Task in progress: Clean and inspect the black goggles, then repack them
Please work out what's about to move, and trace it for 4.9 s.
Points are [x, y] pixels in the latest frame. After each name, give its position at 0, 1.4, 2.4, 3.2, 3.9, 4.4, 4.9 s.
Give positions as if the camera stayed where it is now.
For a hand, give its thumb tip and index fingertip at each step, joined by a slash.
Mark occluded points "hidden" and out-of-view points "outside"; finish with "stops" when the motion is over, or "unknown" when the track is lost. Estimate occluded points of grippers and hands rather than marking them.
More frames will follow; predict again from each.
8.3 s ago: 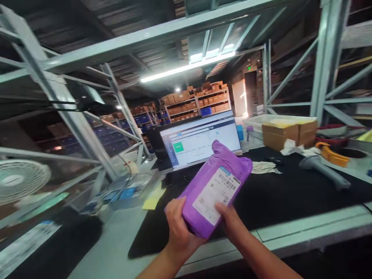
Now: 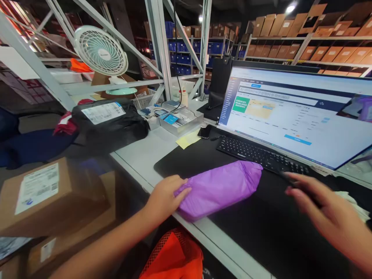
purple plastic mailer bag: [218, 188] [221, 189] [210, 186] [205, 180] [207, 177] [205, 177] [202, 181]
slim black utility knife: [294, 184] [335, 188] [321, 193] stops
beige cloth pouch: hidden hidden [214, 182] [209, 182] [204, 180] [201, 183] [196, 184]
left hand: [191, 189]/[189, 187] [215, 192]/[211, 183] [206, 159]/[200, 166] [203, 156]/[196, 160] [179, 197]/[184, 189] [184, 179]/[166, 185] [173, 161]/[163, 169]
right hand: [288, 198]/[278, 181] [342, 199]/[341, 198] [222, 203]/[215, 199] [220, 197]/[211, 189] [197, 207]/[191, 203] [188, 203]/[188, 208] [204, 218]/[207, 223]

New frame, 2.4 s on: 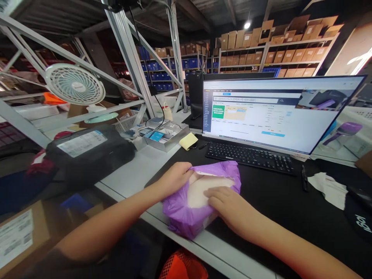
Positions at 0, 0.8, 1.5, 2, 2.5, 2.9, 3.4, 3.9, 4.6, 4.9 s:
purple plastic mailer bag: [201, 195] [195, 191] [196, 187] [194, 188] [194, 192] [186, 193] [188, 190] [193, 190] [201, 186] [203, 190]
beige cloth pouch: [205, 191] [200, 191] [194, 190] [192, 194] [189, 196] [191, 191] [192, 184] [192, 187] [189, 199] [195, 205]
left hand: [193, 169]/[188, 177] [189, 167]/[183, 173] [171, 215]/[175, 205] [172, 194]/[156, 205] [162, 177]/[153, 188] [178, 197]/[179, 181] [185, 183]/[185, 173] [184, 175]/[183, 175] [184, 166]/[187, 176] [194, 182]/[192, 191]
right hand: [215, 210]/[207, 208] [211, 204]/[203, 198] [191, 221]/[184, 218] [181, 218]/[183, 224] [201, 230]/[205, 235] [214, 187]/[218, 187] [219, 174]/[223, 180] [223, 178]/[223, 181] [226, 169]/[227, 175] [228, 164]/[232, 176]

